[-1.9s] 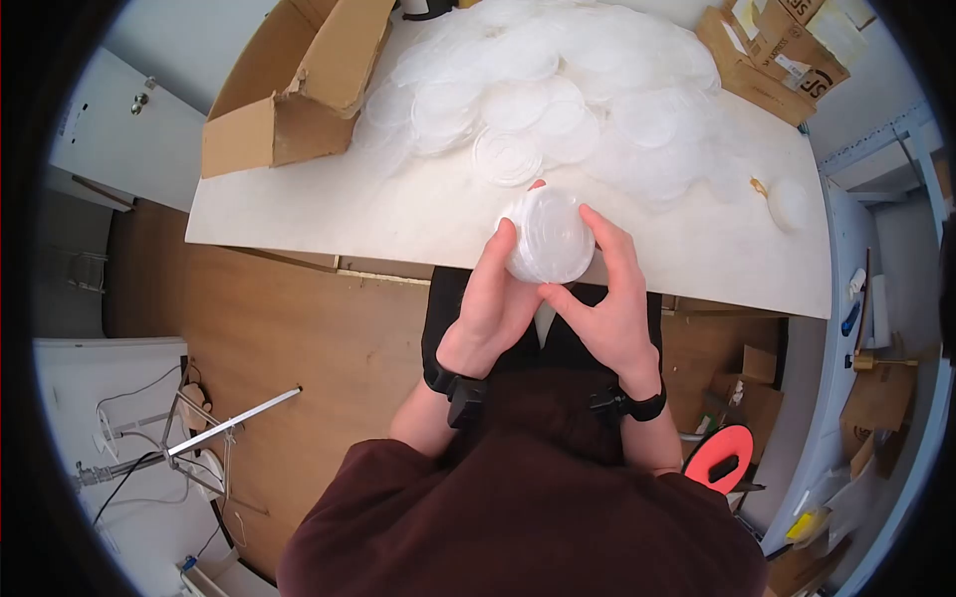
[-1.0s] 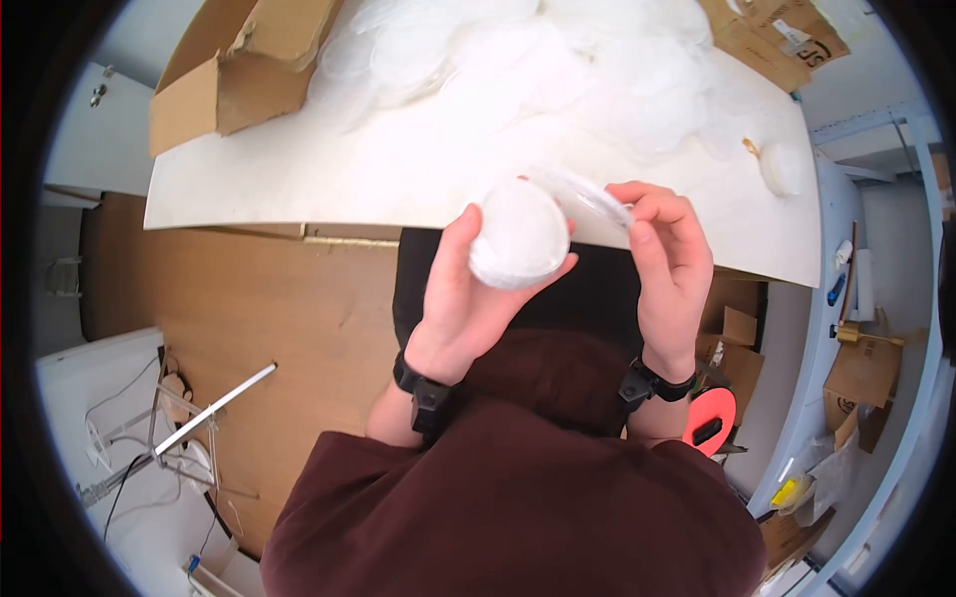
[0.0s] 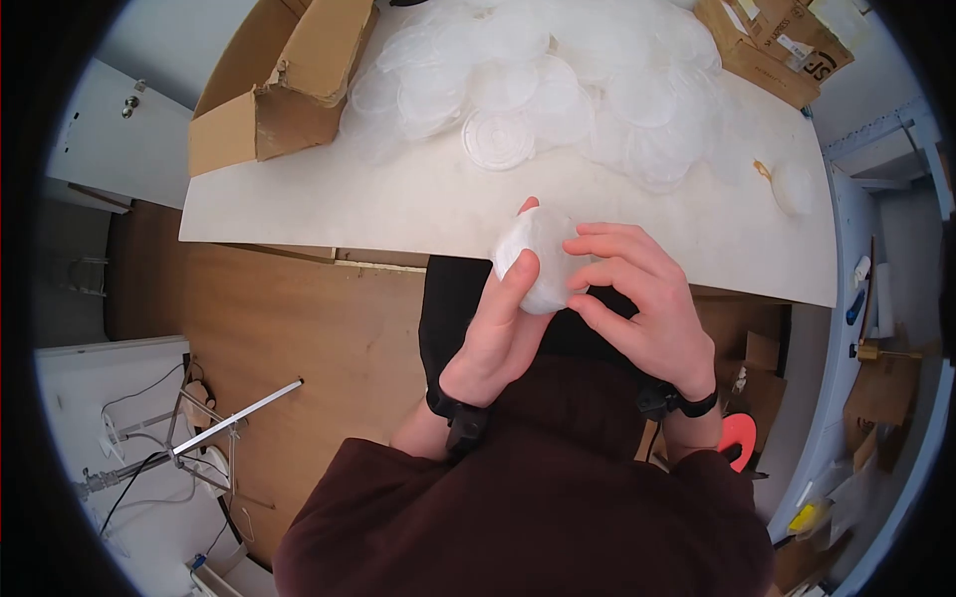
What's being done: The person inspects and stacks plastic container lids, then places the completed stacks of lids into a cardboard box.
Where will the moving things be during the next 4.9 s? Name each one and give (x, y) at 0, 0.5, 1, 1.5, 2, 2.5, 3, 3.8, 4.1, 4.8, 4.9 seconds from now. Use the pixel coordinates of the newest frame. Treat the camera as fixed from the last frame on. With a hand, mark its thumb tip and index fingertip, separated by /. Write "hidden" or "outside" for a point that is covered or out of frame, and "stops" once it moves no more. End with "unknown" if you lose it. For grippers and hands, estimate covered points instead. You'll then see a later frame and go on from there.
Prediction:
stack of clear plastic lids: (536, 260) (548, 267) (545, 262) (556, 262) (550, 261) (534, 266) (544, 274) (550, 281) (552, 284) (562, 289) (564, 293)
left hand: (515, 240)/(539, 204) (522, 238)/(553, 212) (515, 235)/(547, 205) (524, 235)/(554, 212) (523, 236)/(552, 212) (510, 248)/(539, 210) (544, 268)/(551, 219) (582, 332)/(557, 217) (587, 332)/(560, 223) (597, 338)/(569, 228) (595, 338)/(566, 226)
right hand: (577, 301)/(580, 282) (613, 284)/(614, 273) (670, 68)/(668, 42) (565, 460)/(516, 410) (488, 468)/(437, 412) (559, 315)/(563, 304) (583, 318)/(585, 309) (591, 331)/(594, 329) (598, 332)/(601, 330) (598, 339)/(603, 337) (595, 342)/(602, 342)

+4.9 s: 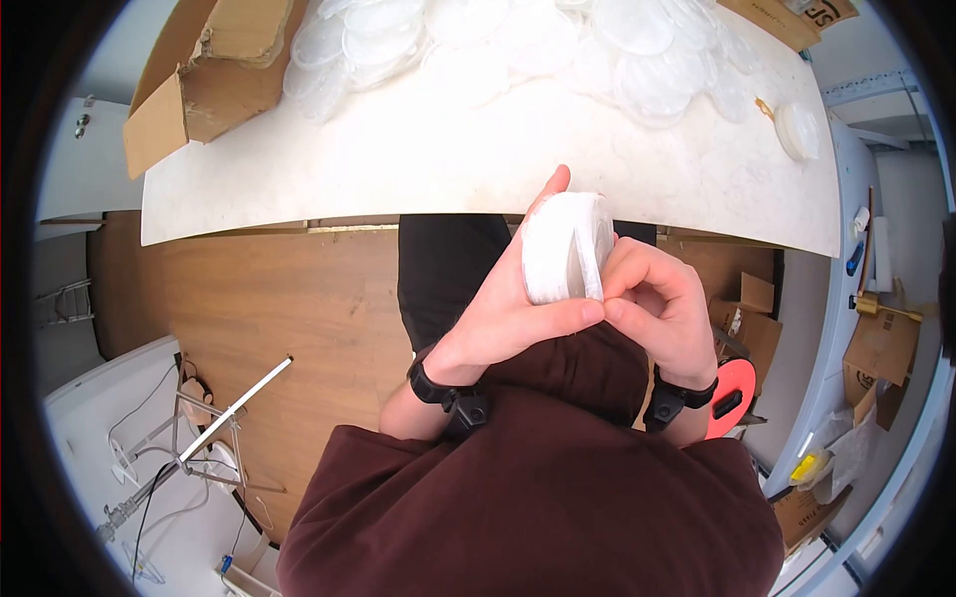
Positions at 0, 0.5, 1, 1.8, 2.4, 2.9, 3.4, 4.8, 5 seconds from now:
stack of clear plastic lids: (557, 249) (559, 250) (558, 250) (504, 194) (532, 187) (520, 189) (532, 194) stops
clear plastic lid: (593, 249) (591, 249) (590, 251) (730, 10) hidden hidden hidden hidden hidden
clear plastic lid: hidden hidden hidden hidden hidden hidden hidden (651, 155) (748, 66)
left hand: (599, 304)/(554, 168) (604, 312)/(558, 172) (597, 319)/(562, 171) (460, 203)/(497, 131) (477, 159)/(536, 121) (423, 160)/(525, 130) (533, 180)/(511, 126) (557, 231)/(512, 137) (517, 213)/(528, 136)
right hand: (598, 306)/(606, 307) (600, 300)/(603, 297) (598, 295)/(598, 293) (752, 50)/(758, 41) (583, 238)/(590, 223) (748, 49)/(752, 38) (584, 242)/(587, 215) (705, 168)/(689, 167) (800, 82)/(782, 71)

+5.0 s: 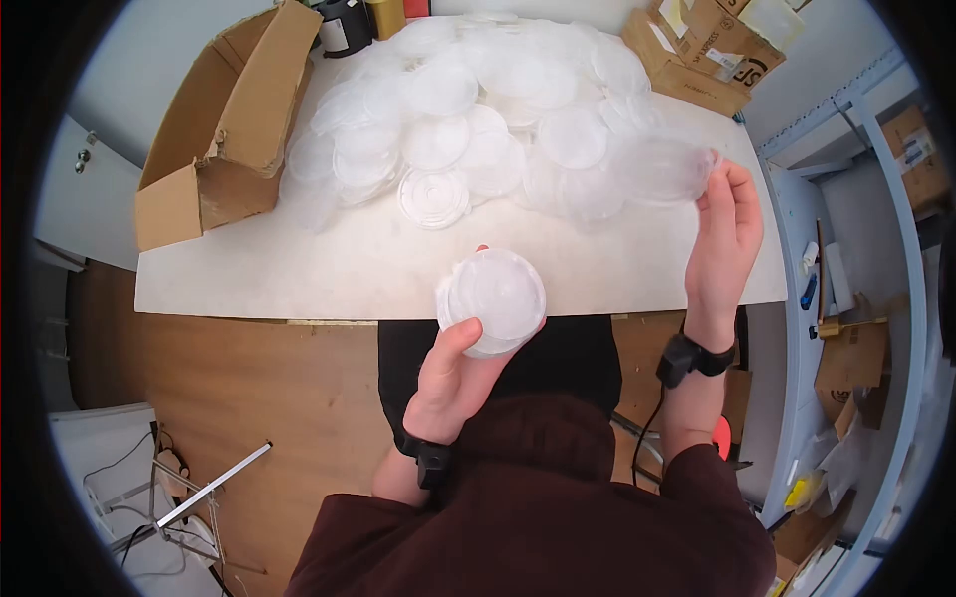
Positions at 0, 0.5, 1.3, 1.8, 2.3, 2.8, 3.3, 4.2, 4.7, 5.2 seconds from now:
stack of clear plastic lids: (493, 301) (477, 296) (472, 292) (464, 293) (474, 290) (473, 277) (472, 265) (485, 301) (489, 319) (502, 332)
clear plastic lid: hidden hidden hidden (497, 278) (531, 278) hidden hidden hidden hidden hidden
clear plastic lid: hidden hidden hidden hidden hidden (488, 265) (494, 216) hidden hidden hidden
clear plastic lid: hidden hidden hidden hidden hidden hidden hidden hidden (510, 311) (523, 327)
left hand: (478, 322)/(486, 253) (455, 312)/(474, 255) (484, 298)/(456, 234) (511, 314)/(447, 229) (502, 316)/(461, 228) (446, 271)/(468, 228) (431, 250)/(472, 214) (513, 329)/(457, 242) (535, 358)/(460, 251) (544, 381)/(482, 258)
right hand: (707, 171)/(692, 165) (545, 278)/(533, 236) (562, 263)/(563, 249) (529, 328)/(535, 316) (554, 314)/(561, 309) (582, 92)/(591, 70) (523, 252)/(523, 233) (524, 345)/(524, 336) (542, 352)/(542, 345) (544, 364)/(541, 364)

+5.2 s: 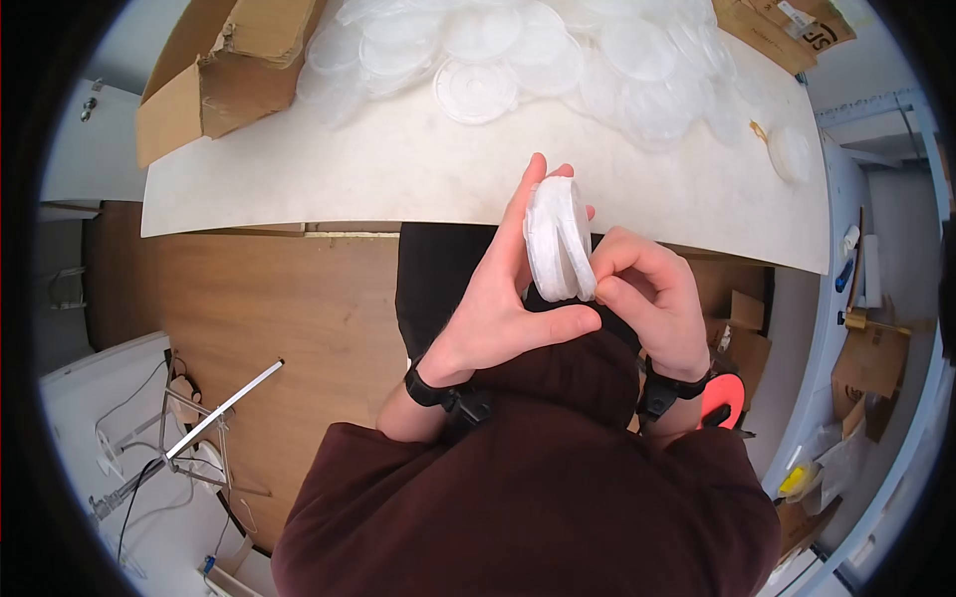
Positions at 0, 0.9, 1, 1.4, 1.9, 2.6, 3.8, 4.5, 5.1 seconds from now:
stack of clear plastic lids: (550, 242) (534, 213) (514, 203) (512, 204) (536, 229) (530, 212) (529, 215) (547, 218) (552, 230)
clear plastic lid: (575, 239) (651, 197) (716, 111) hidden hidden hidden hidden hidden hidden
clear plastic lid: hidden hidden hidden hidden (565, 226) (720, 23) hidden hidden hidden
left hand: (598, 307)/(531, 156) (534, 243)/(526, 156) (494, 217)/(509, 153) (501, 222)/(498, 148) (571, 270)/(520, 159) (512, 224)/(522, 158) (521, 226)/(521, 160) (538, 226)/(541, 164) (541, 237)/(536, 172)
right hand: (595, 286)/(591, 286) (688, 223)/(687, 223) (742, 157)/(739, 158) (658, 111)/(661, 81) (588, 279)/(589, 274) (729, 50)/(731, 37) (741, 138)/(746, 132) (791, 165)/(807, 151) (562, 292)/(570, 263)

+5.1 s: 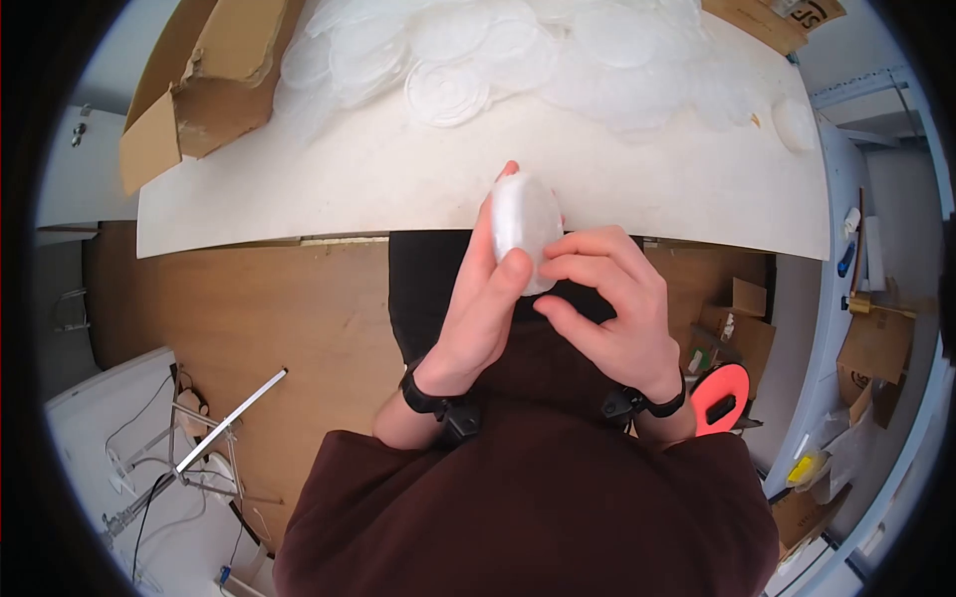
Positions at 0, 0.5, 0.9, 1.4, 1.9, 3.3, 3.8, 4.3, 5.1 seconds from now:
stack of clear plastic lids: (526, 233) (530, 229) (505, 224) (489, 220) (475, 216) (521, 226) (497, 218) (505, 219) (549, 244)
clear plastic lid: hidden (570, 227) (606, 184) outside hidden hidden hidden hidden hidden
left hand: (506, 244)/(511, 172) (550, 269)/(514, 175) (513, 258)/(492, 169) (488, 247)/(479, 161) (477, 258)/(460, 159) (549, 281)/(491, 166) (428, 217)/(498, 173) (503, 250)/(475, 165) (556, 289)/(523, 183)
right hand: (542, 296)/(546, 267) (580, 283)/(584, 272) (664, 219)/(643, 204) (570, 11)/outside (520, 276)/(515, 251) (555, 286)/(557, 274) (700, 119)/(709, 101) (538, 288)/(537, 262) (572, 300)/(580, 293)

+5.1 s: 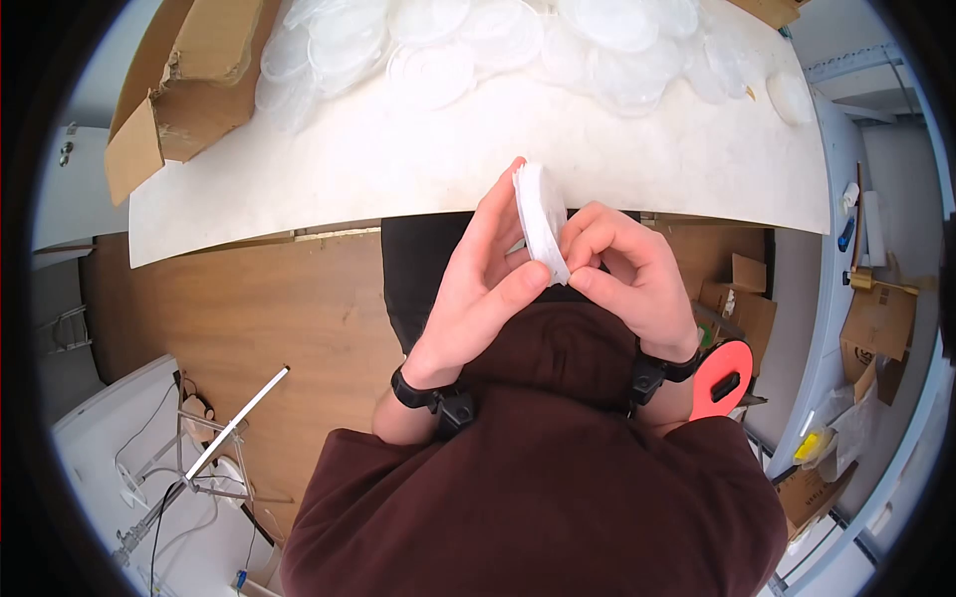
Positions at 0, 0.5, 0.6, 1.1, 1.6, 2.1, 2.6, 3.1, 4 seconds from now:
stack of clear plastic lids: (541, 222) (522, 228) (521, 223) (478, 213) (480, 210) (476, 209) (483, 216) (509, 213) (442, 210)
clear plastic lid: hidden (552, 221) (562, 219) (546, 1) hidden hidden hidden hidden hidden
left hand: (550, 269)/(511, 161) (560, 278)/(524, 176) (551, 274)/(523, 176) (503, 271)/(465, 159) (524, 257)/(458, 153) (509, 256)/(457, 158) (528, 265)/(452, 154) (530, 265)/(473, 160) (414, 233)/(465, 157)
right hand: (568, 279)/(576, 272) (573, 266)/(572, 264) (584, 265)/(582, 263) (583, 49)/(580, 31) (525, 263)/(522, 242) (654, 53)/(664, 29) (516, 280)/(510, 257) (542, 271)/(545, 259) (600, 226)/(590, 214)

